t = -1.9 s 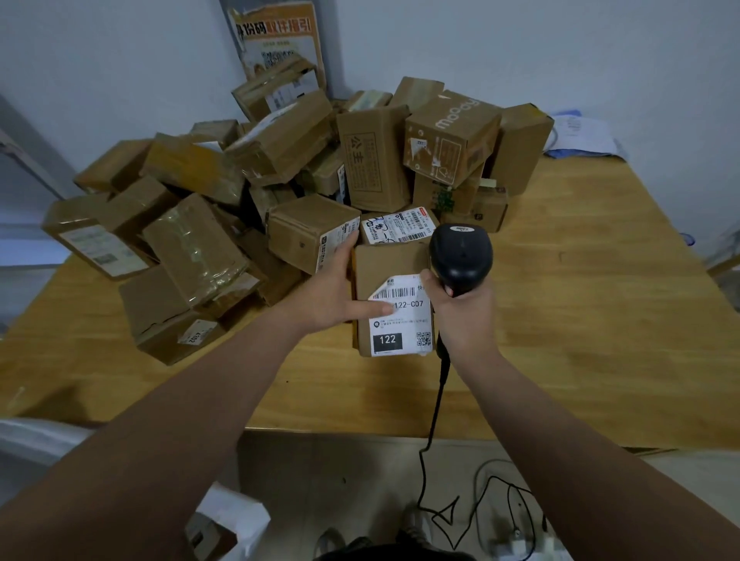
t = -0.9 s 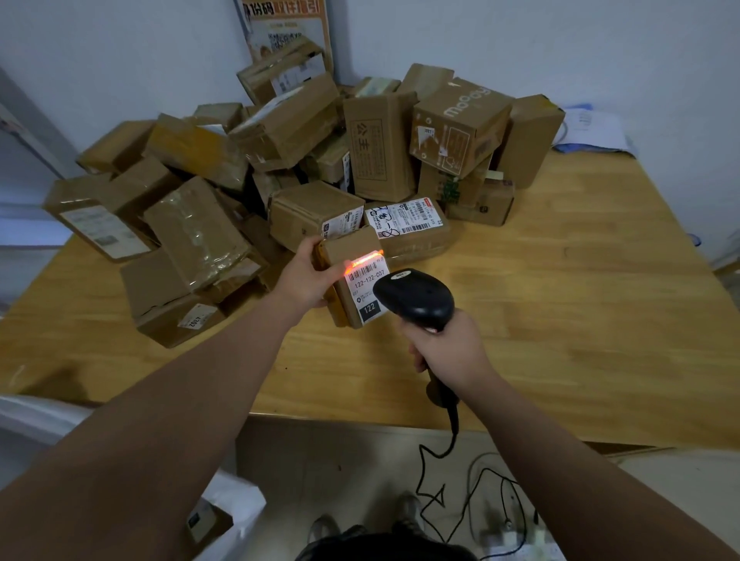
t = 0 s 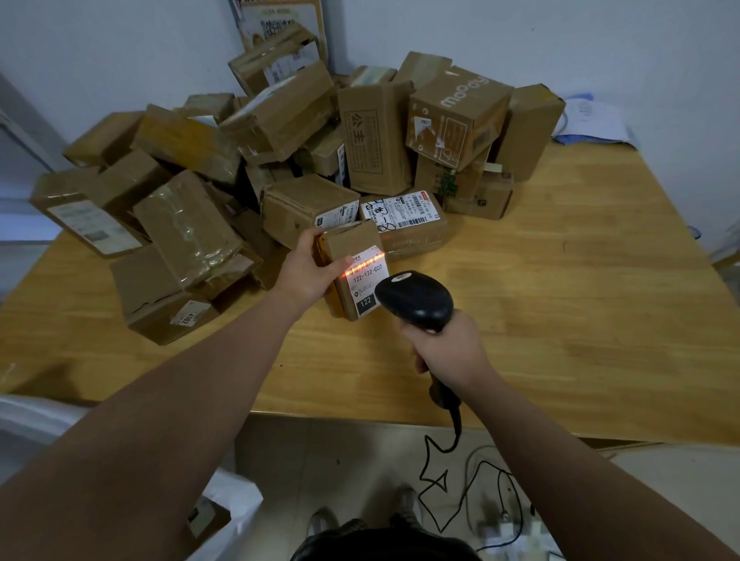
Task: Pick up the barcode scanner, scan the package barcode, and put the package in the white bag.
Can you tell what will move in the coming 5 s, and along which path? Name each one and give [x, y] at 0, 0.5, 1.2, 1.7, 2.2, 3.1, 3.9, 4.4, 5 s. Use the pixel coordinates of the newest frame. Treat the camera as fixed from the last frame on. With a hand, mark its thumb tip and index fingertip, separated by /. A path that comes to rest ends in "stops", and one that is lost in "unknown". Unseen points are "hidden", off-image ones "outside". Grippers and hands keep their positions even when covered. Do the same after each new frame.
black handheld barcode scanner: [421, 311] [421, 315] [424, 316] [288, 339] [115, 499] [159, 511] [194, 401] [260, 261] [232, 237]
small cardboard box with 122 label and orange tape: [354, 271] [357, 259] [359, 253] [211, 304] [6, 531] hidden hidden hidden hidden
clear-taped cardboard box with 070 label: [191, 231] [191, 231] [191, 231] [191, 231] [191, 231] [191, 231] [191, 231] [191, 229] [173, 218]
left hand: [350, 257]/[323, 226] [347, 250]/[325, 219] [349, 241]/[322, 214] [212, 317]/[167, 279] outside [128, 552]/[122, 539] [98, 402]/[99, 368] [188, 242]/[171, 262] [196, 224]/[158, 231]
right hand: [397, 324]/[405, 336] [400, 333]/[407, 326] [399, 333]/[406, 328] [264, 373]/[262, 367] [97, 535]/[108, 543] [152, 535]/[162, 513] [188, 423]/[190, 437] [234, 274]/[241, 262] [212, 242]/[214, 229]

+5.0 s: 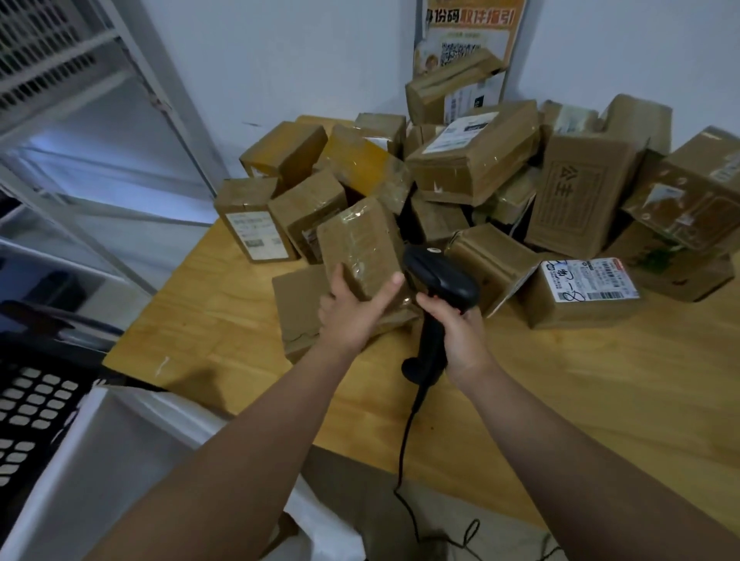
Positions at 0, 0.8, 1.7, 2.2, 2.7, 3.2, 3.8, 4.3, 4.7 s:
black handheld barcode scanner: [439, 295] [474, 336] [481, 339] [481, 341] [492, 355] [497, 369] [527, 336] [524, 395] [524, 410]
clear-taped cardboard box with 070 label: [368, 257] [431, 282] [406, 288] [407, 285] [414, 286] [413, 287] [433, 290] [427, 307] [427, 308]
left hand: [402, 273]/[339, 262] [404, 297]/[399, 295] [407, 322]/[381, 298] [408, 318]/[383, 296] [415, 320]/[389, 301] [410, 321]/[393, 308] [426, 331]/[388, 284] [426, 343]/[387, 307] [427, 343]/[388, 308]
right hand: [415, 296]/[419, 282] [434, 346]/[446, 346] [446, 339]/[446, 362] [446, 342]/[450, 368] [455, 353]/[459, 381] [460, 363]/[466, 389] [484, 338]/[487, 363] [485, 395]/[493, 432] [486, 412]/[492, 448]

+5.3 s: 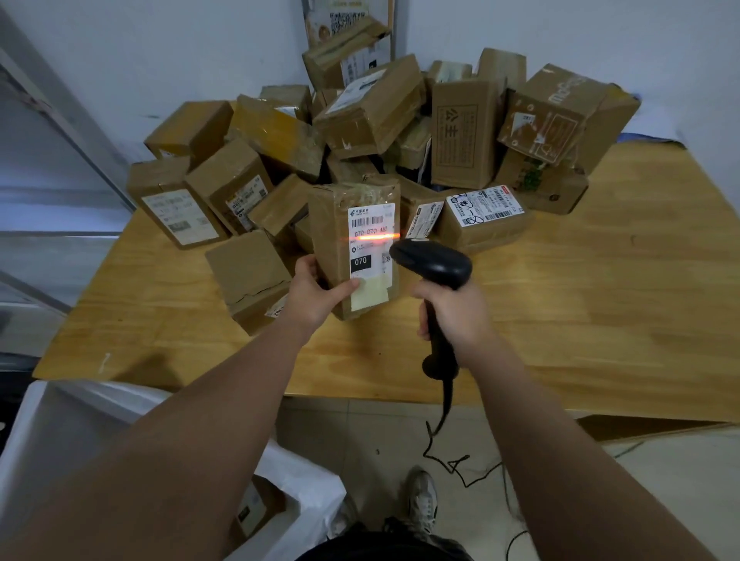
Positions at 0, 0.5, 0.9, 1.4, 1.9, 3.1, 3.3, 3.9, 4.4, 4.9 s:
black handheld barcode scanner: [436, 278] [454, 276] [453, 276] [463, 269] [405, 274] [384, 256] [358, 287] [234, 473] [235, 504] [251, 439]
clear-taped cardboard box with 070 label: [357, 249] [378, 259] [378, 277] [376, 274] [347, 273] [359, 305] [325, 318] [158, 532] hidden hidden
left hand: [359, 280]/[322, 255] [377, 292]/[337, 244] [384, 237]/[365, 206] [354, 221]/[352, 212] [330, 204]/[327, 216] [316, 244]/[312, 269] [279, 262]/[278, 274] [189, 523]/[145, 492] [210, 547]/[185, 522] [168, 469]/[158, 446]
right hand: [409, 291]/[414, 307] [410, 289]/[417, 271] [417, 306]/[414, 281] [430, 280]/[441, 280] [392, 295]/[407, 304] [382, 279]/[401, 278] [344, 316]/[364, 321] [225, 496]/[227, 507] [239, 523]/[244, 521] [245, 461]/[255, 485]

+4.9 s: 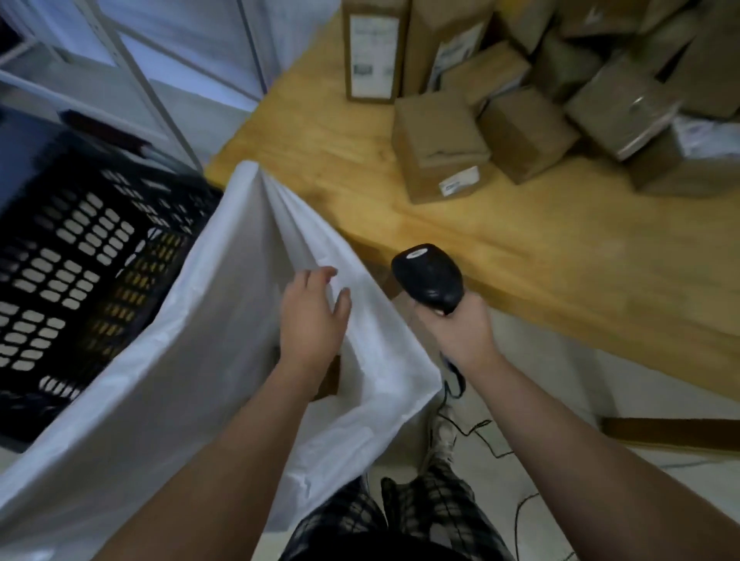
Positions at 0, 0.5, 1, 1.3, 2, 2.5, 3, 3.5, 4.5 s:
black handheld barcode scanner: [430, 285] [583, 146] [601, 167] [611, 176] [598, 195] [599, 195] [612, 198] [603, 185] [362, 363]
small cardboard box with white label and number sticker: [439, 147] [446, 132] [474, 141] [536, 177] [545, 196] [556, 192] [556, 192] [548, 189] [306, 367]
left hand: [345, 285]/[333, 264] [488, 139]/[453, 114] [500, 148]/[455, 124] [485, 190]/[482, 175] [522, 188]/[480, 172] [464, 186]/[441, 182] [492, 181]/[464, 186] [524, 178]/[480, 186] [317, 397]/[292, 347]
right hand: [413, 305]/[430, 325] [556, 162]/[564, 174] [574, 175]/[572, 180] [577, 179]/[576, 172] [578, 209]/[593, 218] [579, 209]/[587, 227] [584, 214]/[597, 222] [571, 199]/[578, 186] [358, 381]/[365, 369]

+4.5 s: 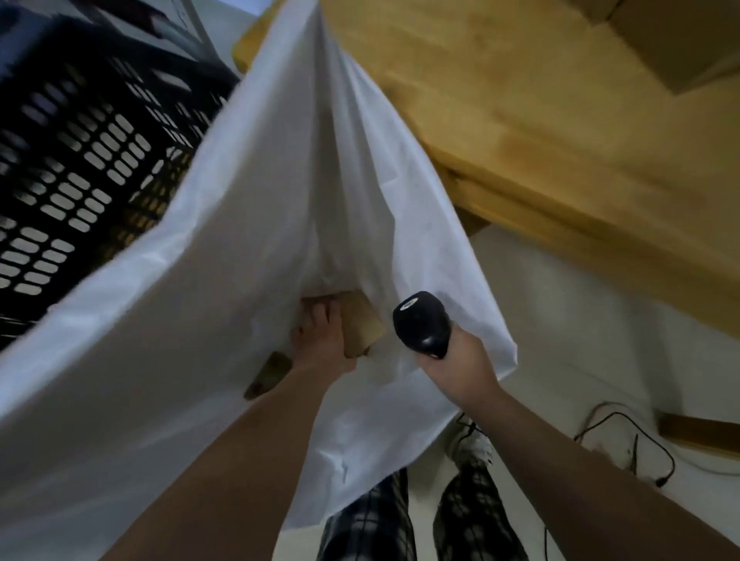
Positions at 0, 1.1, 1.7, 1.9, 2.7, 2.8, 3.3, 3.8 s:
black handheld barcode scanner: [422, 326] [656, 249] outside outside outside outside outside outside
left hand: [356, 360]/[329, 298] [538, 216]/[529, 172] outside outside outside outside outside outside
right hand: [415, 348]/[425, 335] [644, 295]/[674, 290] outside outside outside outside outside outside

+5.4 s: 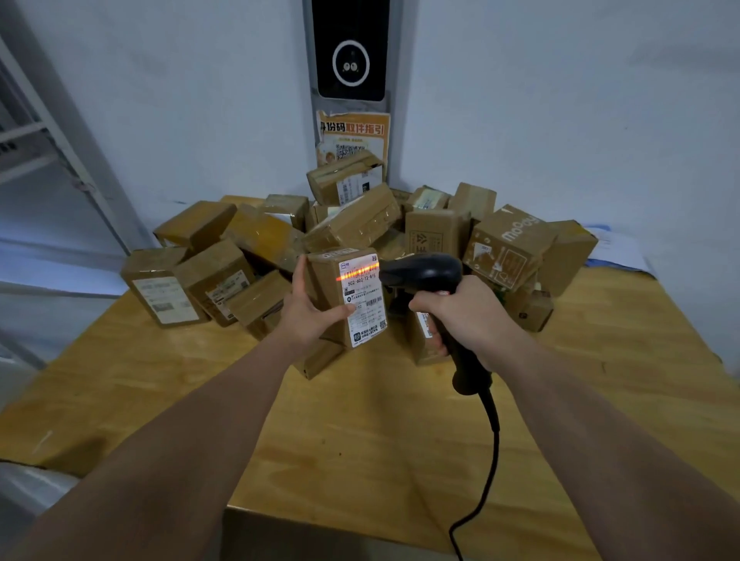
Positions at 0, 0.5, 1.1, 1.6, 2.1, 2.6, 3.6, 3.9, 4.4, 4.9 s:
black handheld barcode scanner: [434, 287] [472, 290] [453, 260] [444, 282] [378, 349] outside outside [272, 517] [398, 376] [399, 361]
cardboard box with large white 502 label: [347, 296] [366, 287] [378, 314] [378, 335] [323, 354] outside outside outside hidden hidden
small plain brown cardboard box: [314, 354] [314, 354] [314, 354] [314, 354] [314, 354] [314, 354] [314, 354] [314, 354] [265, 344] [298, 325]
left hand: [360, 309]/[303, 254] [380, 299]/[319, 242] [375, 310]/[334, 285] [379, 330]/[337, 309] [325, 355]/[281, 317] outside outside [184, 535]/[167, 485] [336, 349]/[309, 313] [337, 391]/[325, 357]
right hand: [410, 302]/[418, 320] [446, 303]/[452, 319] [423, 272]/[431, 282] [419, 292]/[427, 305] [351, 364]/[369, 388] outside outside [255, 550]/outside [377, 380]/[379, 399] [380, 367]/[382, 379]

